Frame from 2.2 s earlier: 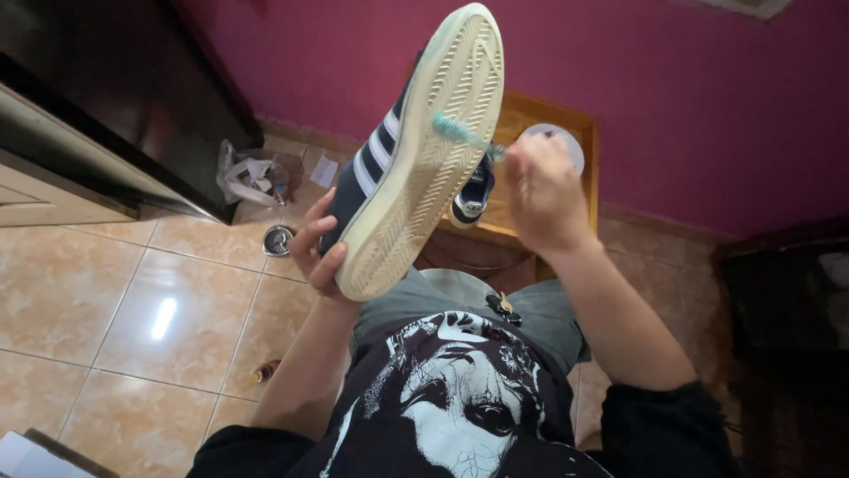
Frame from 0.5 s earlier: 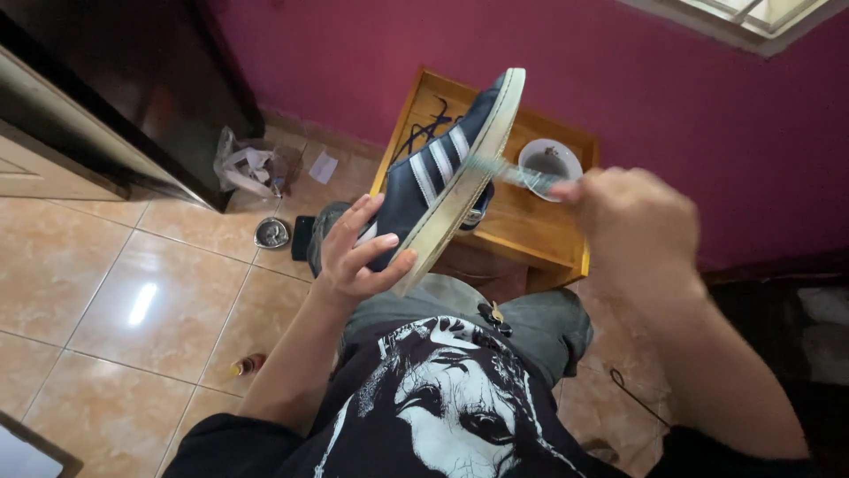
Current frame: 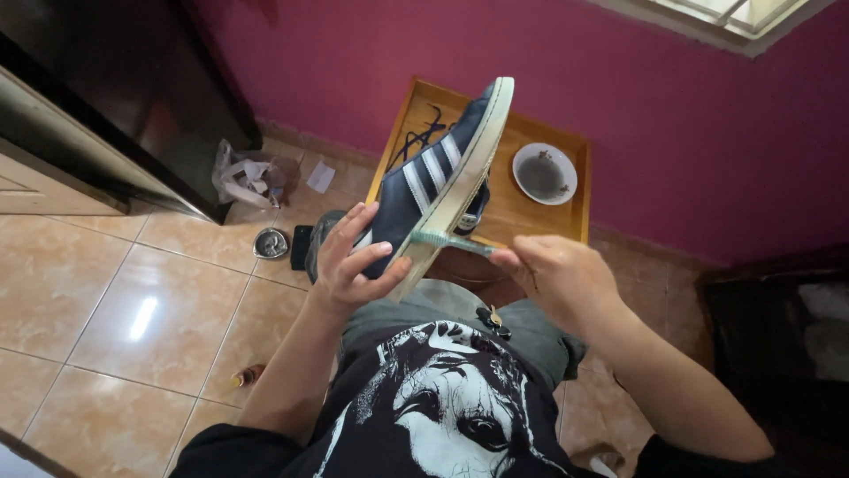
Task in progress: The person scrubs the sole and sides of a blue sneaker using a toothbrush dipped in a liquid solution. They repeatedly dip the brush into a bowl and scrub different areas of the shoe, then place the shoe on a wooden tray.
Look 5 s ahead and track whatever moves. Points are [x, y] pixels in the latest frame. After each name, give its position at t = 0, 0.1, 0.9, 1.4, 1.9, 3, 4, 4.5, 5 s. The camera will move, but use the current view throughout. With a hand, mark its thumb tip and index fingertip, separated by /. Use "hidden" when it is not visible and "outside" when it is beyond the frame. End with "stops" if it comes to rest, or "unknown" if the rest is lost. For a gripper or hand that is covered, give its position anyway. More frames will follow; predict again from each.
blue sneaker with white stripes: [432, 189] [436, 189] [442, 202] [452, 205] [447, 200] [443, 189] [438, 187] [440, 191] [396, 216]
teal toothbrush: [470, 246] [475, 242] [576, 132] [589, 109] [526, 196] [480, 227] [507, 186] [568, 146] [570, 208]
left hand: [411, 245]/[415, 265] [414, 247]/[417, 266] [404, 270]/[409, 278] [407, 272]/[414, 279] [419, 275]/[399, 261] [414, 243]/[420, 258] [414, 239]/[425, 253] [413, 239]/[422, 243] [389, 248]/[387, 199]
right hand: [541, 205]/[564, 211] [540, 211]/[559, 214] [607, 138]/[641, 172] [625, 115]/[670, 152] [555, 198]/[594, 208] [524, 223]/[544, 233] [538, 200]/[554, 208] [590, 172]/[588, 209] [572, 230]/[549, 220]

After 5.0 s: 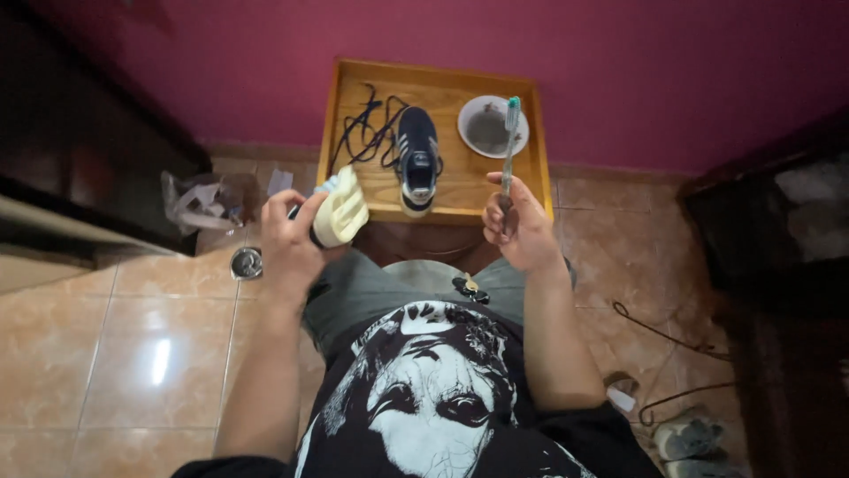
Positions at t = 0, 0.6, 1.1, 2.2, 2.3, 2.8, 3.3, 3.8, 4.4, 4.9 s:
blue sneaker with white stripes: [338, 210] [352, 200] [352, 204] [377, 165] [382, 166] [385, 173] [387, 180] [387, 179] [381, 193] [376, 199]
teal toothbrush: [508, 159] [593, 158] [481, 189] [412, 239] [429, 204] [423, 227] [418, 240] [432, 217] [418, 259] [438, 223]
left hand: [341, 244]/[322, 196] [355, 244]/[355, 206] [342, 245]/[335, 199] [327, 227]/[345, 206] [329, 229]/[348, 206] [340, 234]/[355, 209] [344, 230]/[355, 203] [343, 235]/[355, 206] [361, 236]/[349, 202] [352, 242]/[350, 202]
right hand: [515, 181]/[491, 176] [547, 178]/[544, 190] [464, 203]/[457, 203] [432, 241]/[428, 235] [447, 217]/[443, 214] [443, 235]/[439, 238] [438, 244]/[435, 241] [449, 231]/[439, 228] [438, 260]/[434, 253] [459, 231]/[453, 225]

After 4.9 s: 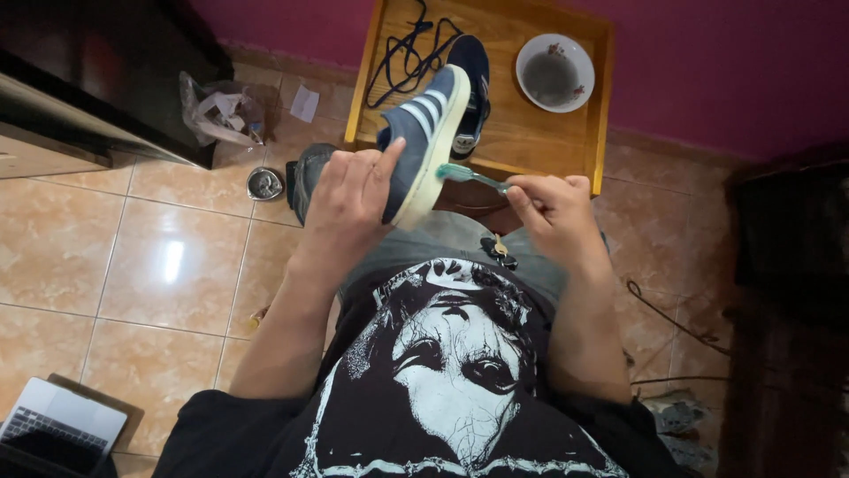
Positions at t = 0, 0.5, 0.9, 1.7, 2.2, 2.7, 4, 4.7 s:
blue sneaker with white stripes: [423, 143] [427, 154] [430, 157] [449, 146] [461, 152] [469, 156] [442, 146] [461, 151]
teal toothbrush: [487, 182] [483, 192] [497, 178] [524, 144] [500, 177] [566, 130] [505, 153] [507, 172]
left hand: [389, 187]/[396, 144] [388, 192]/[412, 153] [387, 190]/[413, 153] [404, 196]/[422, 160] [415, 206]/[429, 176] [415, 209]/[432, 179] [398, 194]/[421, 160] [399, 224]/[420, 186]
right hand: [509, 194]/[503, 187] [509, 202]/[504, 191] [518, 190]/[515, 181] [539, 162]/[529, 156] [513, 187]/[510, 183] [586, 153]/[579, 147] [523, 174]/[516, 169] [521, 178]/[516, 174]

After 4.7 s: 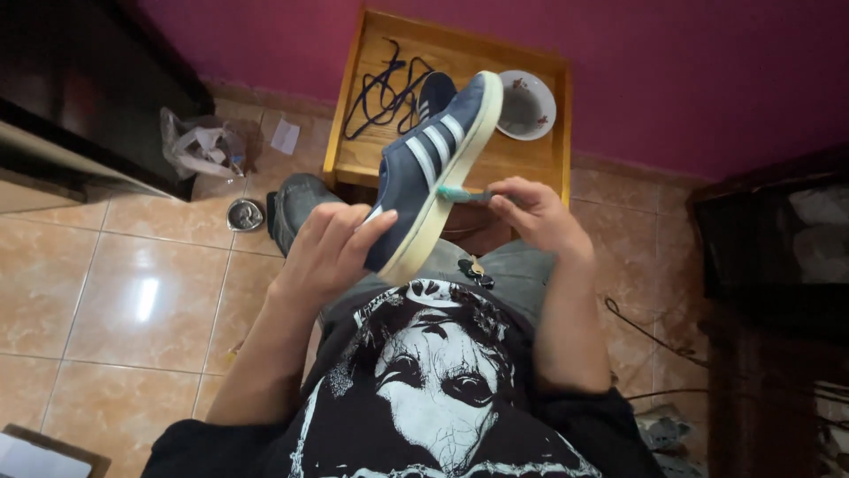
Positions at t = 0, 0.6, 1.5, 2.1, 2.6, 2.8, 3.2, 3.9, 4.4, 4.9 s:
blue sneaker with white stripes: [430, 177] [452, 195] [447, 186] [450, 189] [442, 180] [433, 176] [425, 170] [426, 165] [413, 152] [391, 166]
teal toothbrush: [478, 197] [570, 96] [557, 121] [572, 106] [529, 160] [518, 152] [492, 170] [452, 236] [438, 251] [449, 210]
left hand: [374, 246]/[393, 210] [375, 255]/[403, 239] [376, 261]/[399, 251] [374, 266]/[398, 259] [370, 257]/[393, 244] [366, 253]/[387, 239] [360, 245]/[377, 232] [364, 239]/[380, 222] [350, 224]/[370, 198] [382, 212]/[361, 175]
right hand: [492, 201]/[487, 197] [573, 115]/[564, 128] [584, 135]/[578, 137] [605, 113]/[592, 118] [560, 169]/[555, 159] [538, 174]/[537, 162] [532, 171]/[527, 163] [481, 246]/[475, 241] [465, 258]/[459, 257] [478, 221]/[479, 213]

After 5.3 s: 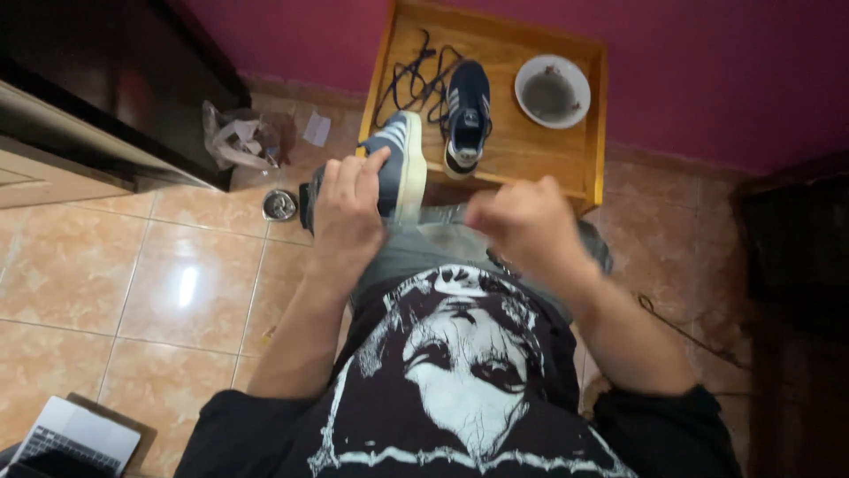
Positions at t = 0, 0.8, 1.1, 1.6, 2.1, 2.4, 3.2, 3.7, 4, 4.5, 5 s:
blue sneaker with white stripes: [395, 165] [398, 172] [401, 173] [404, 164] [403, 158] [402, 157] [397, 159] [391, 154] [382, 152] stops
teal toothbrush: [448, 214] [467, 170] [461, 179] [457, 182] [450, 204] [449, 208] [448, 197] [447, 167] [451, 177] [434, 167] [408, 160]
left hand: [386, 208]/[377, 154] [389, 214]/[387, 155] [401, 212]/[393, 152] [407, 206]/[393, 145] [397, 189]/[393, 144] [393, 187]/[390, 142] [404, 199]/[376, 142] [409, 194]/[370, 133] [404, 184]/[353, 131] [401, 175]/[345, 142] [401, 172]/[351, 157]
right hand: [474, 219]/[476, 214] [490, 179]/[491, 177] [482, 190]/[479, 185] [480, 196]/[481, 192] [474, 205]/[478, 202] [469, 211]/[472, 206] [468, 200]/[472, 196] [467, 175]/[465, 169] [468, 185]/[467, 180] [444, 192]/[434, 197] [420, 180]/[410, 192]

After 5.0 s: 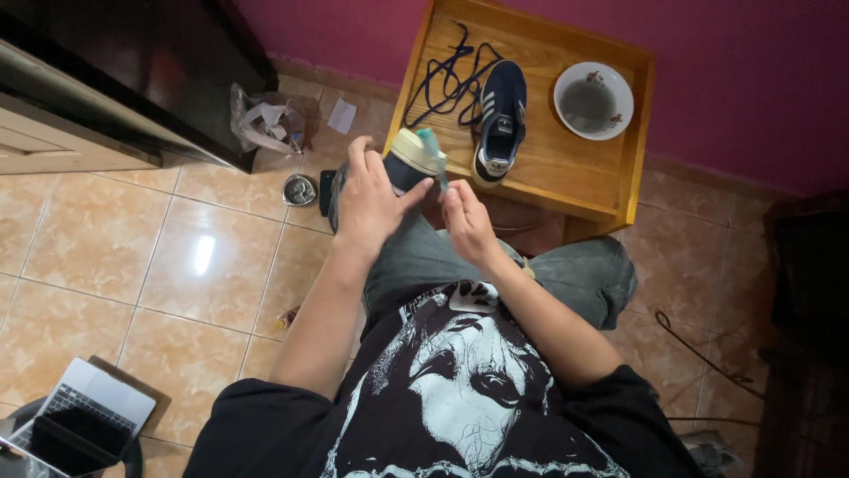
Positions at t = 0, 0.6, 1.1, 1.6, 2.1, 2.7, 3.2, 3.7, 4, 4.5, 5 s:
blue sneaker with white stripes: [413, 159] [411, 152] [411, 154] [399, 157] [406, 151] [420, 145] [448, 132] [455, 145] [460, 164] [476, 186] [483, 182]
teal toothbrush: [439, 169] [457, 166] [443, 167] [435, 160] [472, 156] [508, 141] [568, 138] [563, 133] [614, 102] [613, 82] [521, 161]
left hand: [432, 183]/[381, 162] [427, 171]/[378, 125] [430, 173]/[375, 126] [416, 173]/[363, 131] [413, 163]/[359, 139] [411, 188]/[356, 132] [411, 228]/[334, 151] [378, 243]/[361, 174] [360, 245]/[372, 197] [371, 260]/[348, 268] [383, 256]/[374, 258]
right hand: [450, 190]/[438, 201] [465, 188]/[457, 197] [451, 188]/[439, 210] [447, 185]/[438, 203] [474, 179]/[464, 191] [511, 169]/[498, 180] [568, 171]/[544, 181] [585, 173]/[585, 171] [635, 145]/[630, 148] [632, 138]/[646, 140] [589, 220]/[575, 202]

